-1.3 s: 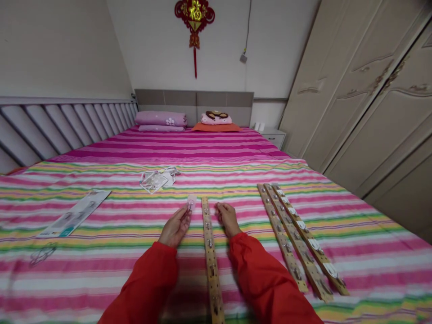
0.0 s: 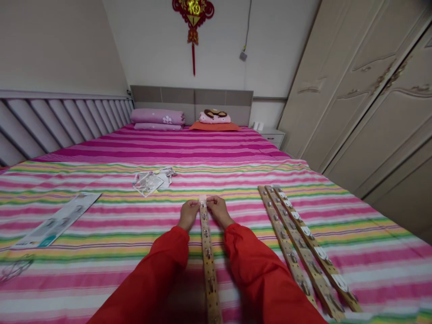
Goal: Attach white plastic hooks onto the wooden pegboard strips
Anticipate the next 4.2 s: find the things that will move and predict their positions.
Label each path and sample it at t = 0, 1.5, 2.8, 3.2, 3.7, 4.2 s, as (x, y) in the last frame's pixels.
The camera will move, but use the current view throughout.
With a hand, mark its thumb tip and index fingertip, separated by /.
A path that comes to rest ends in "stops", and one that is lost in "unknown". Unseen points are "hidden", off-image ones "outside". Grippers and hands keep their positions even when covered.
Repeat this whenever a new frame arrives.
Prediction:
clear adhesive hook: (203, 200) (203, 205) (202, 209) stops
left hand: (200, 204)/(200, 205) (203, 207)/(204, 201) (191, 236)/(191, 228) (192, 289)/(190, 273) outside outside/(181, 295)
right hand: (207, 203)/(207, 201) (204, 205)/(199, 202) (222, 247)/(217, 243) (237, 304)/(232, 303) outside outside

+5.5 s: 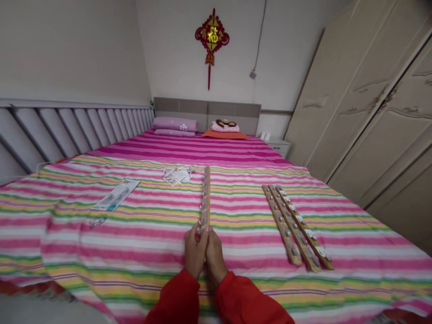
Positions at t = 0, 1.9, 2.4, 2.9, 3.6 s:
wooden pegboard strip: (205, 207) (202, 218) (206, 230) (219, 231) hidden
right hand: (211, 224)/(199, 230) (215, 255)/(209, 247) (222, 277)/(218, 266) (233, 260)/(222, 259) (293, 257)/(288, 258)

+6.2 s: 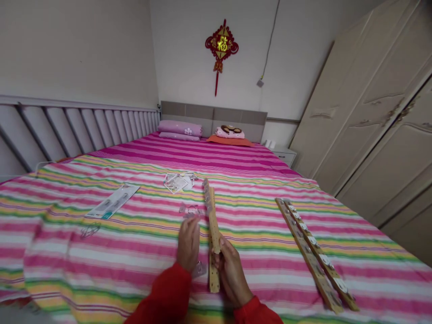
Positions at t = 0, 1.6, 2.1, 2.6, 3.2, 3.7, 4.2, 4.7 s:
wooden pegboard strip: (211, 214) (207, 229) (204, 238) (218, 232) (221, 229) stops
wooden pegboard strip: (302, 247) (302, 247) (302, 247) (302, 247) (302, 247) (302, 247) (306, 246) (267, 230)
left hand: (195, 227)/(200, 218) (196, 206)/(200, 212) (189, 191)/(195, 198) (188, 197)/(190, 197) (223, 245)/(227, 233) (216, 245)/(220, 239) (212, 240)/(214, 239) (215, 240)/(214, 236)
right hand: (219, 238)/(214, 236) (227, 276)/(216, 262) (227, 299)/(219, 279) (243, 285)/(231, 271) (233, 263)/(223, 253) (343, 308)/(325, 309) (327, 291)/(325, 286) (288, 280)/(283, 276)

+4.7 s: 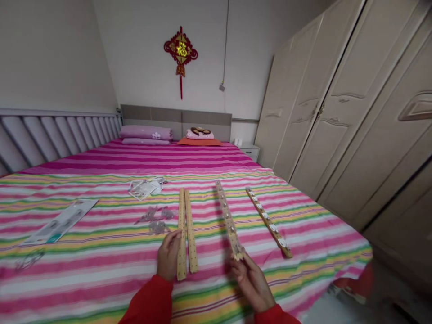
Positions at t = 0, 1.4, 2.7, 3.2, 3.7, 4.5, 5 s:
wooden pegboard strip: (227, 216) (173, 225) (182, 242) (200, 225) stops
left hand: (180, 235)/(182, 232) (167, 204)/(168, 208) (156, 197)/(162, 201) (191, 226)/(190, 218) (194, 236)/(192, 226) (198, 239)/(196, 226) (199, 239)/(196, 226)
right hand: (240, 251)/(238, 249) (182, 253)/(177, 249) (207, 289)/(200, 278) (212, 256)/(208, 256) (211, 258)/(208, 251) (269, 256)/(260, 259) (284, 245)/(286, 247)

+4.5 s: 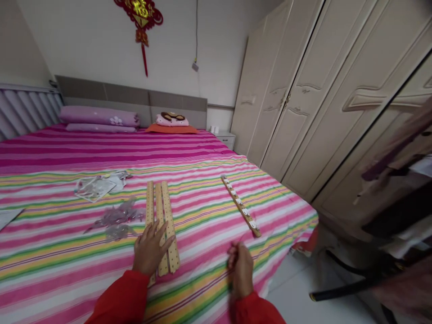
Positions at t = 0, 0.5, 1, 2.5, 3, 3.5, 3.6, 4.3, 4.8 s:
wooden pegboard strip: (239, 203) (239, 205) (204, 208) (139, 222) (138, 229) (147, 236) (147, 236) (165, 229) (179, 220)
left hand: (170, 236)/(167, 223) (170, 236)/(167, 223) (165, 233)/(161, 222) (123, 201)/(134, 205) unknown
right hand: (240, 241)/(232, 244) (254, 228)/(256, 229) (214, 236)/(213, 237) (144, 256)/(147, 242) (158, 280)/(157, 260) (172, 294)/(170, 273) (172, 295)/(170, 274) (187, 268)/(182, 255) (192, 246)/(188, 248)

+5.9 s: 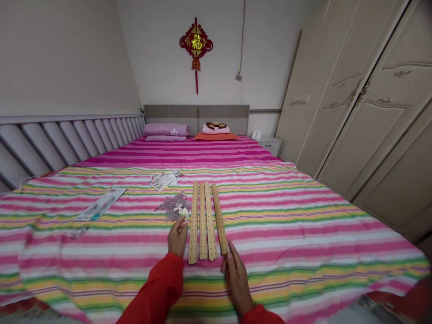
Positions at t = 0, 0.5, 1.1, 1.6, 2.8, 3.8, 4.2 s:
white plastic hook: (184, 213) (184, 213) (184, 213) (184, 213) (183, 212) (195, 223) (213, 236)
left hand: (187, 223)/(186, 218) (187, 245)/(183, 235) (197, 293)/(196, 275) (150, 287)/(190, 290) (182, 218)/(187, 214) (193, 214)/(191, 217) (211, 228)/(209, 230)
right hand: (229, 253)/(228, 241) (232, 262)/(233, 248) (234, 302)/(227, 280) outside/(233, 274) (250, 221)/(245, 245) (228, 230)/(227, 247) (213, 244)/(216, 229)

